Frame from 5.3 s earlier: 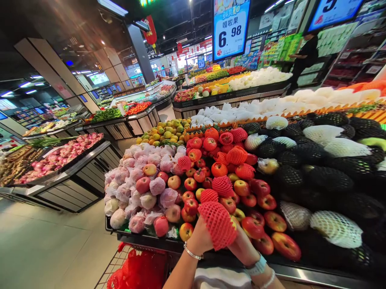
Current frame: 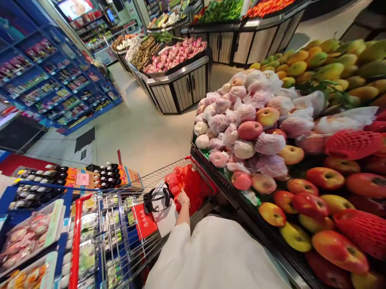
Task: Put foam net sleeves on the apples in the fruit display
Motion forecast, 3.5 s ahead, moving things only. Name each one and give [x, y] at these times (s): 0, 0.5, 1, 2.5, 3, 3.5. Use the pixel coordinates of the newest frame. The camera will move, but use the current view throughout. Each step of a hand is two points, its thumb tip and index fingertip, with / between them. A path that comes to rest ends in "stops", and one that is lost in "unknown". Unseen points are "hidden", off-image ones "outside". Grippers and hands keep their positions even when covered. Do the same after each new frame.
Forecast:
red foam net sleeve: hidden hidden [333, 243] outside outside [320, 255]

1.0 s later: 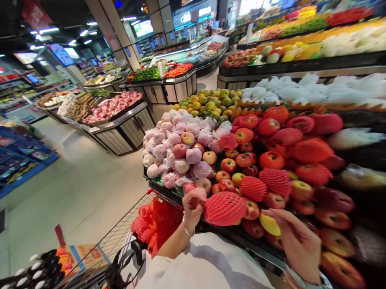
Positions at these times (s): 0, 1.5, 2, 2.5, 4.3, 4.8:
red foam net sleeve: [224, 209] [277, 237] [264, 236] [237, 222] [246, 210] [269, 223]
red and yellow apple: [250, 209] [250, 209] [250, 209] [250, 209] [270, 215] [273, 224]
left hand: [206, 200]/[206, 203] [280, 243]/[273, 243] [260, 238]/[256, 239] [238, 230]/[235, 218] unknown
right hand: [273, 216]/[268, 213] [271, 240]/[269, 230] [262, 238]/[256, 223] [246, 228]/[243, 216] [277, 219]/[282, 197] [309, 224]/[334, 205]

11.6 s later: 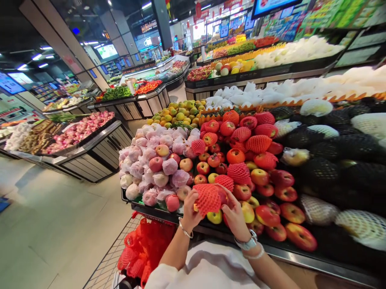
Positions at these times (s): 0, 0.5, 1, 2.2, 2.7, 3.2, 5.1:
red foam net sleeve: [207, 198] [217, 201] [215, 200] [222, 200] [229, 210] [239, 217] [237, 212]
red apple: [220, 195] [220, 200] [216, 198] [222, 200] [225, 203] [238, 211] [235, 208]
left hand: [208, 210]/[202, 201] [207, 210]/[208, 185] [206, 188]/[213, 187] [213, 189]/[221, 187] [226, 208]/[218, 193] [239, 215]/[235, 196] [256, 224]/[231, 195]
right hand: [219, 203]/[217, 186] [224, 206]/[223, 188] [223, 212]/[220, 185] [233, 196]/[224, 185] [251, 200]/[235, 184] unknown

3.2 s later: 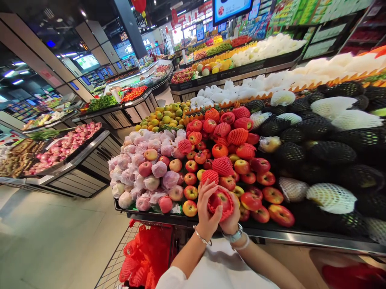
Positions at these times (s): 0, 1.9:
left hand: [219, 205]/[216, 188] [235, 210]/[213, 188]

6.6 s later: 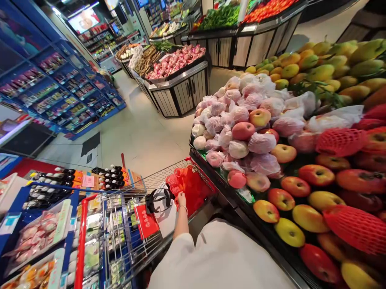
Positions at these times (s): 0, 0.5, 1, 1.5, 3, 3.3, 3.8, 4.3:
red foam net sleeve: hidden hidden [202, 155] [328, 241] [346, 248] [379, 278] outside [385, 277]
dark red apple: hidden hidden outside outside outside outside outside [379, 275]

